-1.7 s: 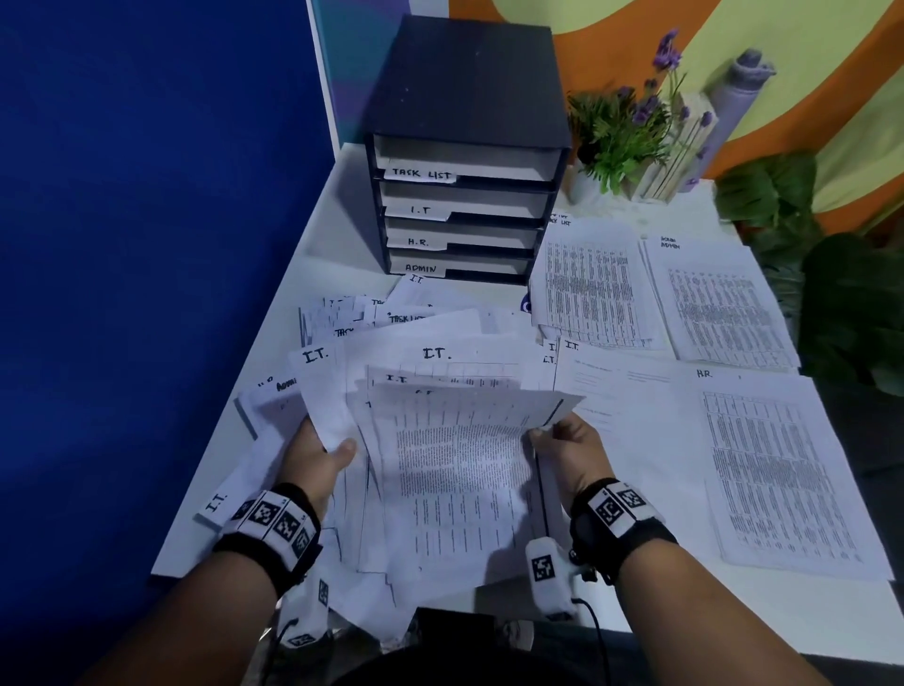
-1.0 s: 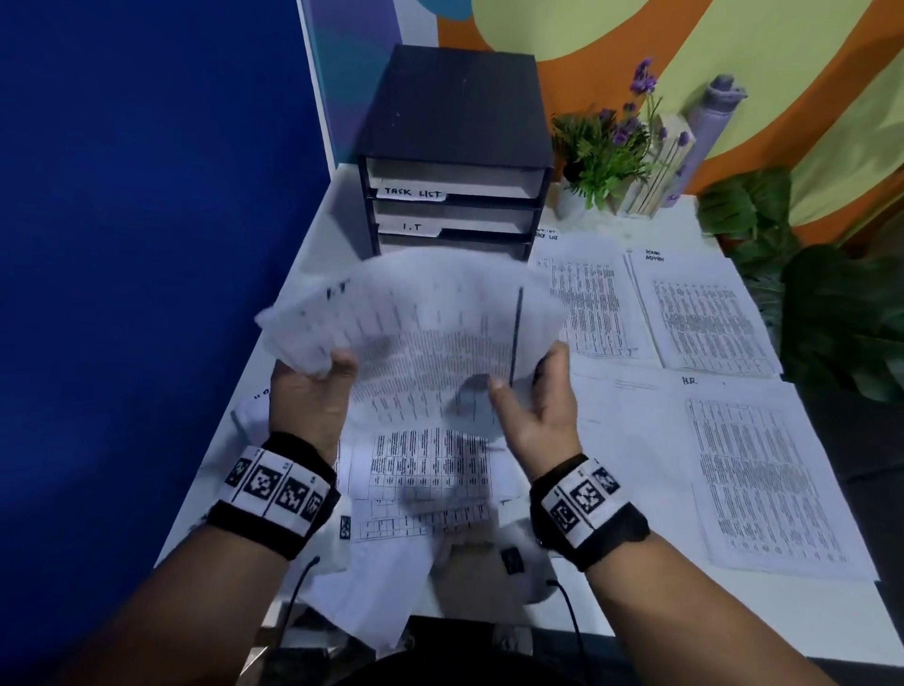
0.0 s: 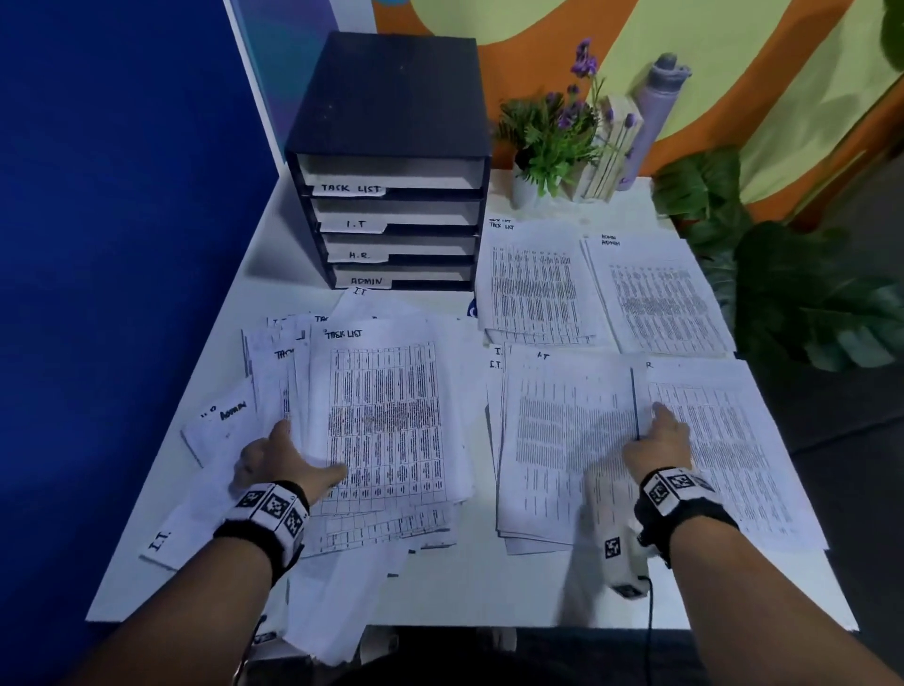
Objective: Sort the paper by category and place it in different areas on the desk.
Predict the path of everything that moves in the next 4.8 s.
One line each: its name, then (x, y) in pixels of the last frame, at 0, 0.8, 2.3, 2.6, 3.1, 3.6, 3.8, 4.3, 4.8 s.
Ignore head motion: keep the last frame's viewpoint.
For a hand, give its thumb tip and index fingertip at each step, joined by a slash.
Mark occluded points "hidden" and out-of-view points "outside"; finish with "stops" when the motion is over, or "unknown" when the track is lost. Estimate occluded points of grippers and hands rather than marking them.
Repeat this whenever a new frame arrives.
bunch of sheets marked TASK LIST: (384, 413) (357, 457) (392, 470) (390, 494) (383, 406) (379, 365) (411, 350) (577, 318) (533, 273)
left hand: (351, 467)/(282, 423) (274, 511)/(237, 450) (267, 475)/(238, 440) (253, 476)/(211, 439) (255, 392)/(285, 389) (324, 421)/(311, 391) (357, 405)/(356, 379) (322, 439)/(274, 409) (321, 460)/(236, 426)
right hand: (637, 446)/(649, 415) (424, 474)/(412, 416) (467, 454)/(469, 442) (458, 464)/(455, 457) (446, 397)/(456, 377) (444, 428)/(454, 399) (485, 403)/(488, 394) (632, 369)/(631, 367) (586, 317)/(594, 300)

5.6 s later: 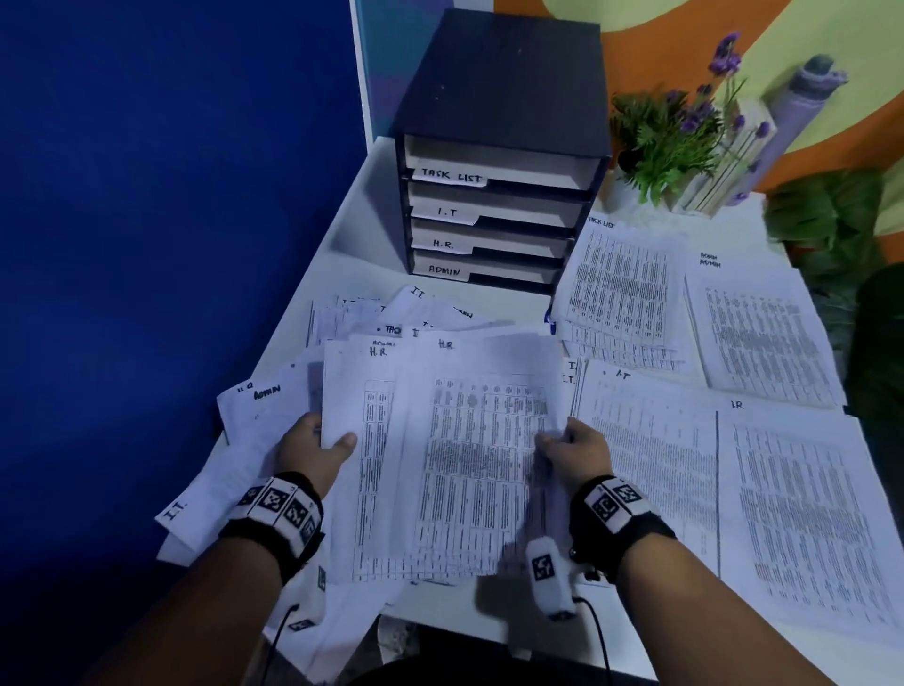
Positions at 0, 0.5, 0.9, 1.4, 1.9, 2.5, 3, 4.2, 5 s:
bunch of sheets marked H.R.: (466, 455) (491, 468) (469, 471) (435, 517) (409, 545) (474, 492) (530, 443) (833, 519) (837, 531)
printed table sheet marked I.T.: hidden (419, 350) (419, 350) (419, 350) (419, 350) (396, 401) hidden (687, 487) (653, 485)
left hand: (352, 434)/(336, 426) (345, 439)/(311, 399) (382, 449)/(386, 423) (331, 449)/(329, 456) (330, 475)/(323, 497) (389, 441)/(377, 424) (446, 427)/(442, 401) (596, 449)/(561, 440) (569, 474)/(548, 431)
right hand: (538, 440)/(551, 452) (564, 474)/(560, 464) (549, 471)/(546, 460) (512, 477)/(511, 481) (480, 471)/(478, 469) (554, 468)/(550, 475) (599, 412)/(602, 407) outside (882, 588)/outside

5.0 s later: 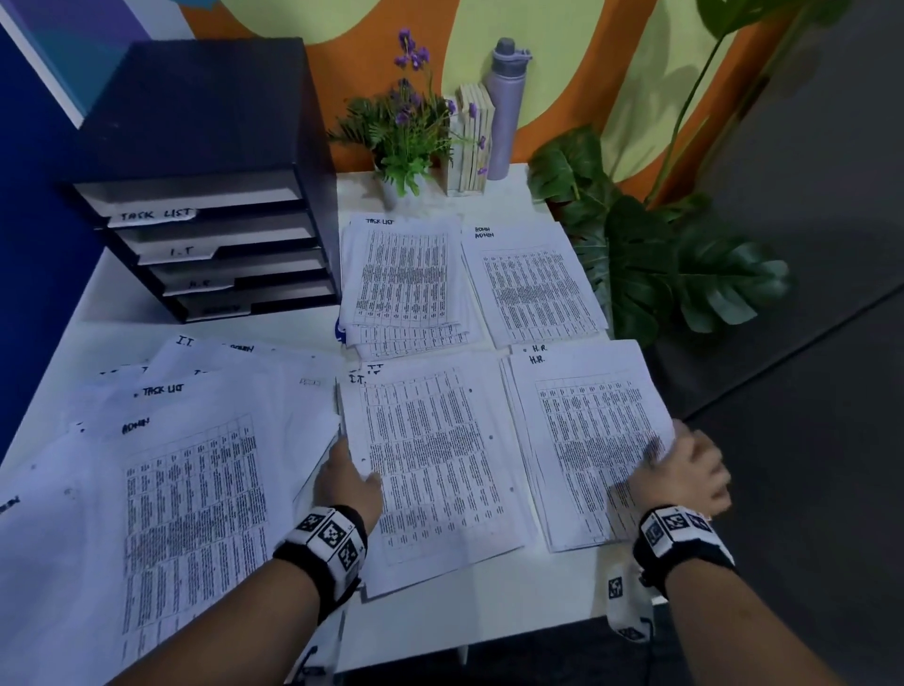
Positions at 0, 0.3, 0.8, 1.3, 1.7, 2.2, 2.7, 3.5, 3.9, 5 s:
bunch of sheets marked H.R.: (593, 441) (597, 438) (574, 443) stops
bunch of sheets marked ADMIN: (195, 523) (195, 523) (195, 523) (240, 533) (262, 519) (281, 505) (274, 454) (541, 279) (526, 292) (526, 292)
faintly printed sheets marked I.T.: (42, 594) (42, 594) (42, 594) (42, 594) (42, 594) (42, 594) (42, 594) (42, 594) (42, 594) (167, 623)
left hand: (371, 475)/(347, 439) (385, 471)/(348, 413) (166, 521)/(92, 511) (141, 544)/(106, 521) (147, 530)/(144, 505) (117, 507)/(129, 509) (177, 461)/(161, 436) (307, 430)/(301, 400) (268, 432)/(261, 404) (12, 654)/outside
right hand: (643, 476)/(673, 438) (567, 460)/(565, 431) (355, 455)/(341, 452) (323, 465)/(323, 472) (342, 462)/(343, 470) (355, 462)/(354, 451) (339, 422)/(356, 398) (603, 321)/(597, 314) (578, 300)/(576, 276) (165, 548)/(183, 532)

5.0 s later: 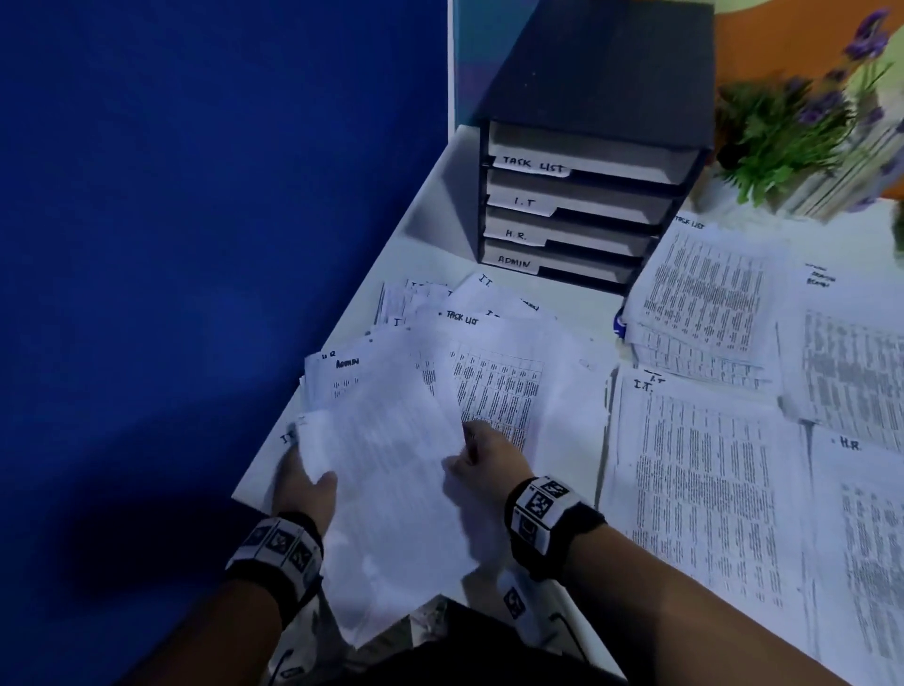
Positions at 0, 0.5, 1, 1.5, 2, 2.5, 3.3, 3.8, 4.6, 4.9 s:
faintly printed sheets marked I.T.: (393, 502) (479, 457) (493, 462) (490, 456) (602, 468) (691, 494) (670, 586) stops
single sheet marked ADMIN: (370, 368) (370, 368) (370, 368) (370, 368) (370, 368) (370, 368) (519, 445) (513, 448) (534, 464) (518, 448)
bunch of sheets marked H.R.: hidden hidden hidden hidden hidden hidden (426, 423) (432, 394) (427, 427) (429, 413)
left hand: (325, 473)/(301, 441) (343, 423)/(328, 401) (412, 421)/(401, 404) (416, 420)/(411, 402) (447, 428)/(416, 380) (453, 440)/(414, 404) (383, 424)/(360, 388) (421, 429)/(417, 411) (433, 408)/(405, 395) (439, 438)/(420, 390)
right hand: (450, 457)/(460, 449) (565, 445)/(564, 447) (581, 453)/(584, 447) (563, 452)/(573, 464) (685, 466)/(713, 441) (671, 447)/(693, 419) (591, 465)/(606, 468) (571, 457)/(572, 456) (601, 474)/(607, 472) (591, 439)/(605, 460)

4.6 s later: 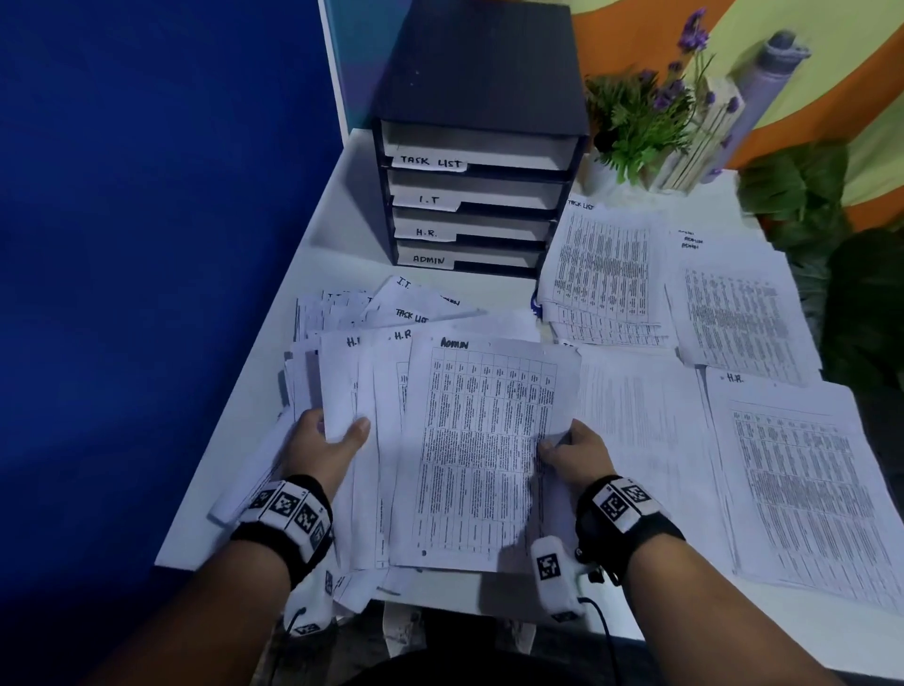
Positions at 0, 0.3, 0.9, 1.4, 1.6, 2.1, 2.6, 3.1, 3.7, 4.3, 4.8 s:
single sheet marked ADMIN: (480, 453) (462, 440) (552, 360) (677, 402) (704, 395) (732, 299) stops
bunch of sheets marked H.R.: (367, 438) (367, 424) (465, 370) (574, 396) (580, 382) (581, 373) (622, 390) (633, 400) (650, 419) (676, 448) (767, 489)
left hand: (371, 418)/(339, 411) (382, 446)/(355, 402) (465, 383)/(446, 346) (544, 396)/(527, 363) (529, 388)/(507, 358) (525, 384)/(496, 355) (565, 379)/(531, 354) (561, 375)/(540, 356) (576, 373)/(578, 386) (599, 356)/(623, 392) (621, 528)/(626, 466)
right hand: (542, 448)/(547, 445) (528, 417)/(543, 434) (652, 400)/(666, 367) (800, 463)/(771, 434) (815, 460)/(781, 430) (817, 342)/(808, 319) (702, 335)/(694, 333) (705, 378)/(695, 369) (714, 394)/(717, 370) (752, 415)/(752, 391) (864, 471)/(892, 426)

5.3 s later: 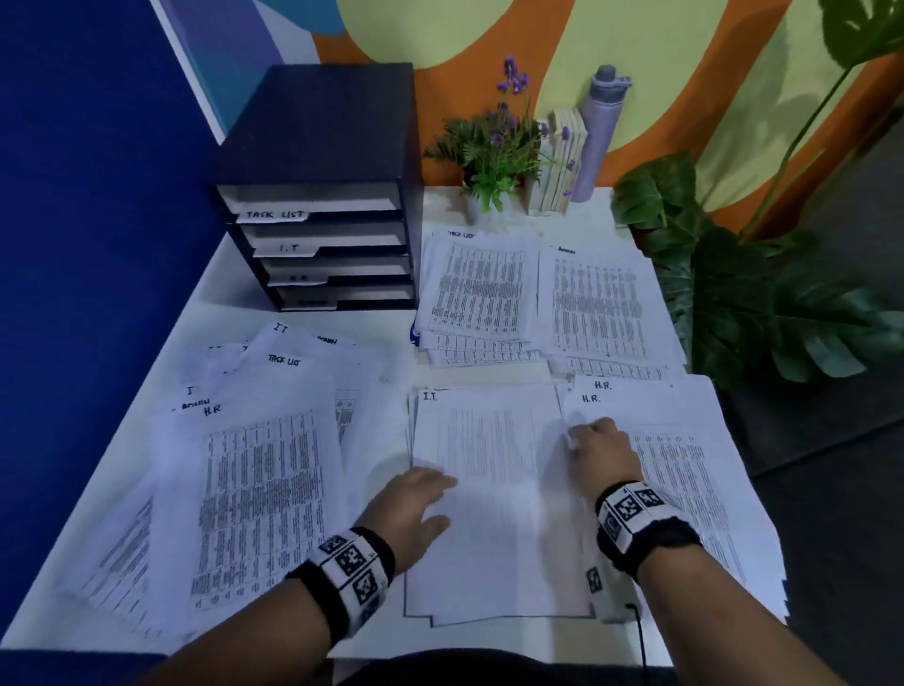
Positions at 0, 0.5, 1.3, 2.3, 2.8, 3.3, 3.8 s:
mixed sheets with H.R. page on top: (254, 498) (254, 498) (212, 520) (252, 496) (311, 513) (305, 512) (294, 506)
single sheet marked TASK LIST: (311, 379) (311, 379) (311, 379) (305, 346) (326, 371) (326, 371) (327, 358)
left hand: (447, 514)/(457, 476) (248, 526)/(158, 494) (143, 504)/(140, 489) (181, 471)/(161, 465) (197, 491)/(159, 445) (210, 493)/(189, 450) (215, 481)/(201, 488)
right hand: (575, 447)/(572, 435) (457, 479)/(452, 439) (315, 496)/(329, 496) (358, 412)/(355, 432) (411, 453)/(417, 434) (400, 444)/(397, 448) (384, 437)/(383, 443)

